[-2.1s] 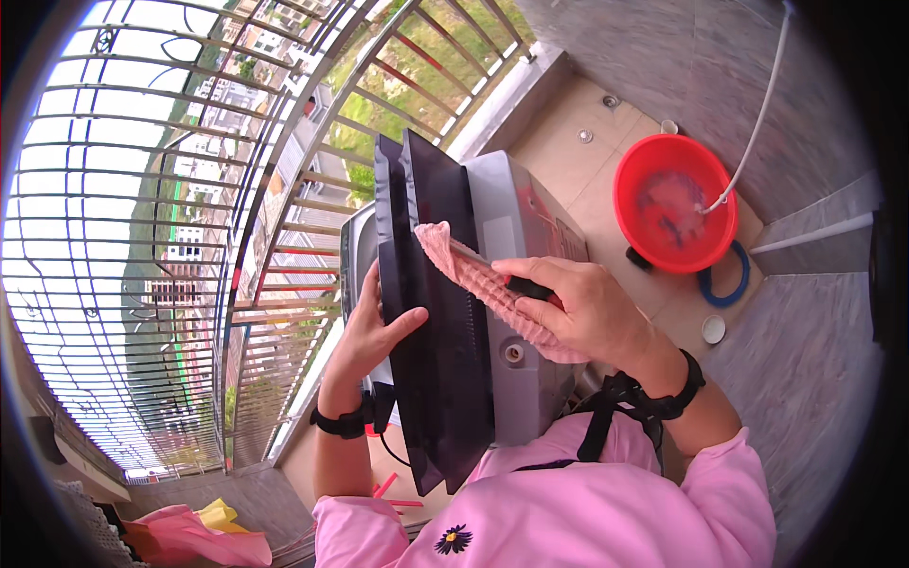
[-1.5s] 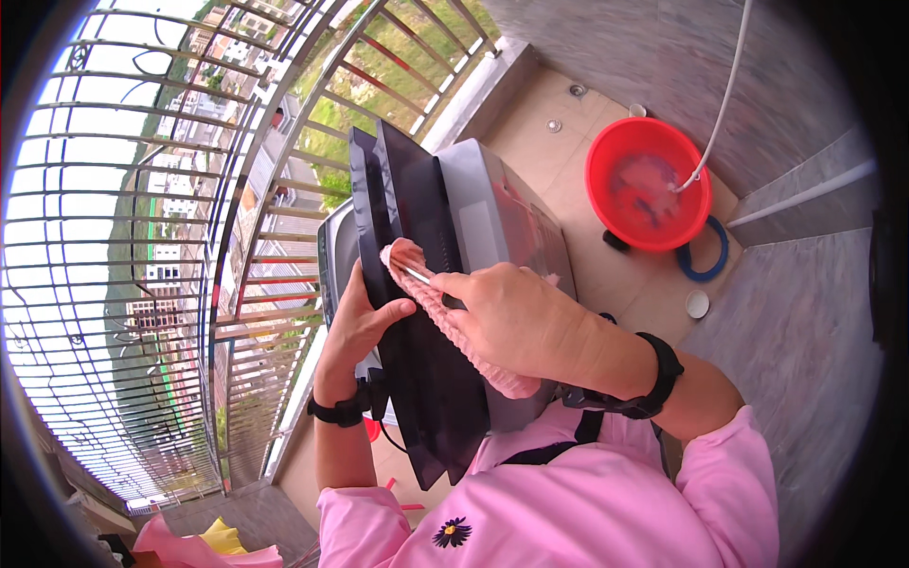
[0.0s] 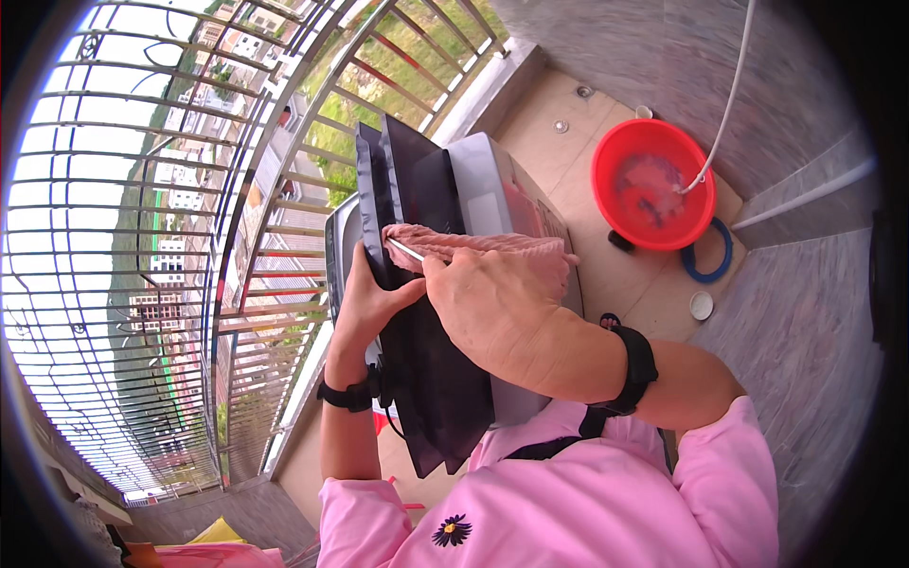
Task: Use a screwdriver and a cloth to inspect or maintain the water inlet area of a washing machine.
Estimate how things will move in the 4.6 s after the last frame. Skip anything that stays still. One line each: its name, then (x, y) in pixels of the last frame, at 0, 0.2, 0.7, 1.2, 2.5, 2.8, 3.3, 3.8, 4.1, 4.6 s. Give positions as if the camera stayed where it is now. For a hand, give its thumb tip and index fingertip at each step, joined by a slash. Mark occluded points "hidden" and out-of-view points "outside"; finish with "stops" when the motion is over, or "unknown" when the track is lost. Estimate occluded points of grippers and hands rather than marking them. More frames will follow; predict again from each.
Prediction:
screwdriver with red and black handle: (426, 261) (425, 260) (412, 271) (406, 278) (388, 206) (390, 192) (427, 195) (466, 172) (490, 185) (444, 167)
pink cloth: (480, 247) (423, 245) (477, 261) (484, 274) (458, 201) (464, 189) (491, 171) (505, 150) (514, 155) (478, 144)
left hand: (427, 283)/(389, 240) (434, 294)/(388, 235) (421, 291)/(388, 244) (423, 292)/(392, 247) (417, 300)/(378, 239) (423, 295)/(383, 232) (433, 282)/(396, 223) (437, 272)/(400, 222) (443, 269)/(407, 222) (434, 269)/(392, 217)
right hand: (450, 299)/(441, 281) (452, 294)/(447, 276) (438, 315)/(435, 293) (430, 320)/(430, 296) (394, 237)/(395, 213) (399, 233)/(399, 206) (434, 232)/(432, 190) (464, 189)/(453, 155) (488, 203)/(476, 169) (473, 191)/(458, 178)

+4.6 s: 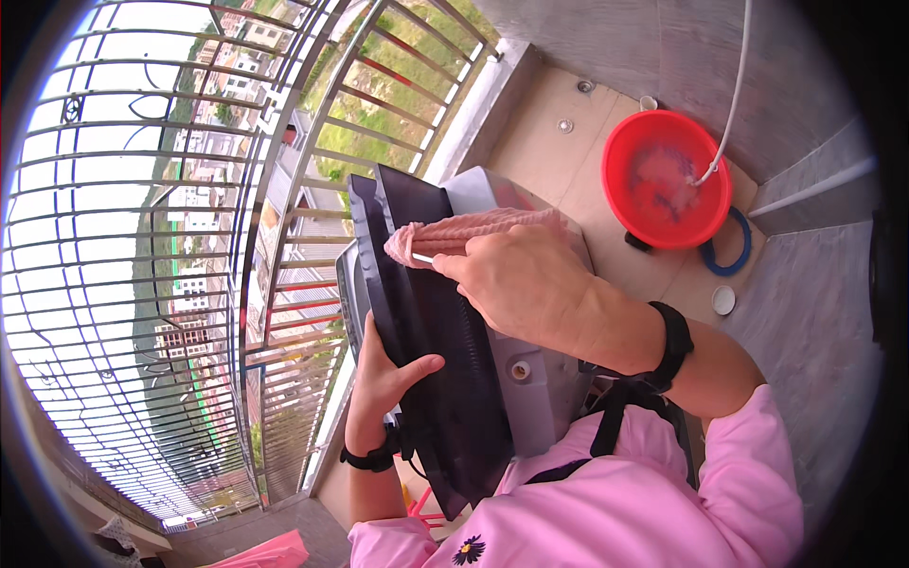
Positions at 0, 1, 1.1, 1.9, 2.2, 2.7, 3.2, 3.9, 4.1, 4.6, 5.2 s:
screwdriver with red and black handle: (438, 263) (404, 289) (407, 288) (495, 239) (536, 267) (506, 327) (454, 354) (553, 310) (568, 320) (574, 372) (531, 451)
pink cloth: (472, 230) (403, 253) (401, 253) (470, 220) (534, 220) (532, 270) (511, 290) (544, 264) (564, 270) (577, 316) (566, 394)
left hand: (442, 359)/(395, 303) (425, 373)/(378, 309) (425, 373)/(379, 308) (443, 362)/(404, 312) (457, 360)/(417, 308) (467, 360)/(426, 306) (450, 364)/(411, 316) (461, 369)/(424, 315) (430, 346)/(418, 317) (405, 330)/(432, 325) (423, 373)/(445, 380)
right hand: (471, 288)/(454, 271) (420, 308)/(415, 294) (420, 310)/(414, 295) (491, 260)/(472, 234) (533, 291)/(518, 265) (525, 350)/(496, 319) (486, 391)/(473, 363) (552, 335)/(526, 307) (570, 343)/(549, 313) (580, 392)/(565, 362) (547, 470)/(531, 449)

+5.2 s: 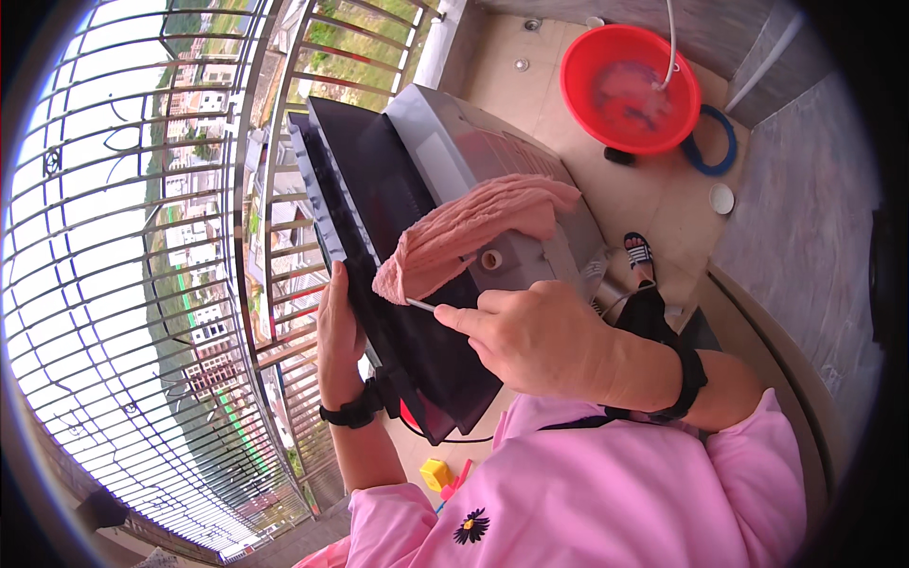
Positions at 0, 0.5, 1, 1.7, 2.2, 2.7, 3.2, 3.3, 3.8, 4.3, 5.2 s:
screwdriver with red and black handle: (443, 314) (430, 348) (546, 308) (524, 313) (515, 261) (425, 240) (502, 272) (496, 306) (475, 336) (481, 340) (377, 323)
pink cloth: (469, 227) (466, 257) (458, 264) (459, 252) (450, 247) (499, 213) (467, 267) (476, 260) (487, 265) (469, 262) (443, 275)
left hand: (332, 258)/(361, 267) (391, 301)/(370, 275) (328, 274)/(336, 263) (334, 262)/(341, 240) (365, 281)/(331, 222) (379, 277)/(354, 223) (378, 307)/(365, 278) (379, 312)/(369, 294) (378, 331)/(373, 319) (350, 315)/(344, 311) (366, 312)/(319, 275)
right hand: (475, 344)/(443, 311) (466, 373)/(434, 347) (556, 329)/(542, 302) (542, 327)/(523, 302) (506, 309)/(508, 264) (400, 295)/(419, 284) (486, 302)/(485, 252) (492, 327)/(486, 285) (485, 359)/(480, 332) (489, 362)/(478, 332) (418, 365)/(416, 340)

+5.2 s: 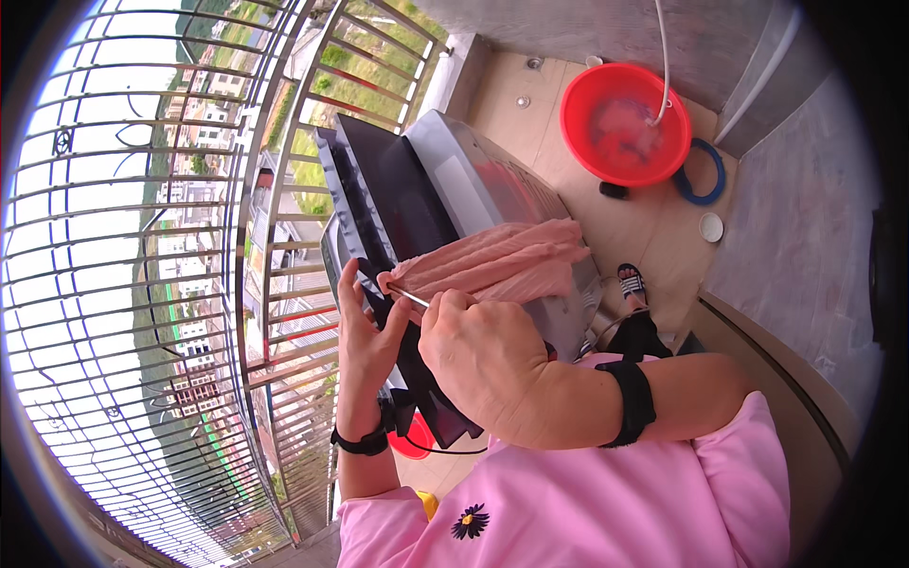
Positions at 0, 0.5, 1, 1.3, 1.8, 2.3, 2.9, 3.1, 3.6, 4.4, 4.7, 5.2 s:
screwdriver with red and black handle: (425, 304) (429, 326) (485, 337) (451, 341) (429, 336) (441, 359) (446, 356) (445, 341) (461, 358) (518, 409) (527, 404) (523, 401)
pink cloth: (489, 261) (474, 276) (474, 277) (478, 275) (446, 293) (454, 307) (476, 303) (477, 301) (490, 308) (527, 327) (546, 322) (572, 342)
left hand: (403, 303)/(356, 267) (385, 301)/(349, 264) (386, 297)/(345, 264) (394, 291)/(346, 262) (386, 305)/(339, 265) (360, 303)/(342, 262) (365, 301)/(346, 260) (368, 300)/(350, 260) (371, 301)/(353, 262) (384, 296)/(365, 257) (388, 297)/(370, 259) (387, 293)/(377, 258)
right hand: (462, 345)/(461, 321) (459, 358)/(463, 345) (508, 368)/(504, 336) (478, 370)/(467, 336) (454, 369)/(456, 351) (464, 393)/(472, 376) (462, 387)/(466, 360) (460, 371)/(466, 346) (481, 391)/(496, 377) (535, 431)/(540, 413) (537, 432)/(538, 401) (528, 425)/(533, 403)

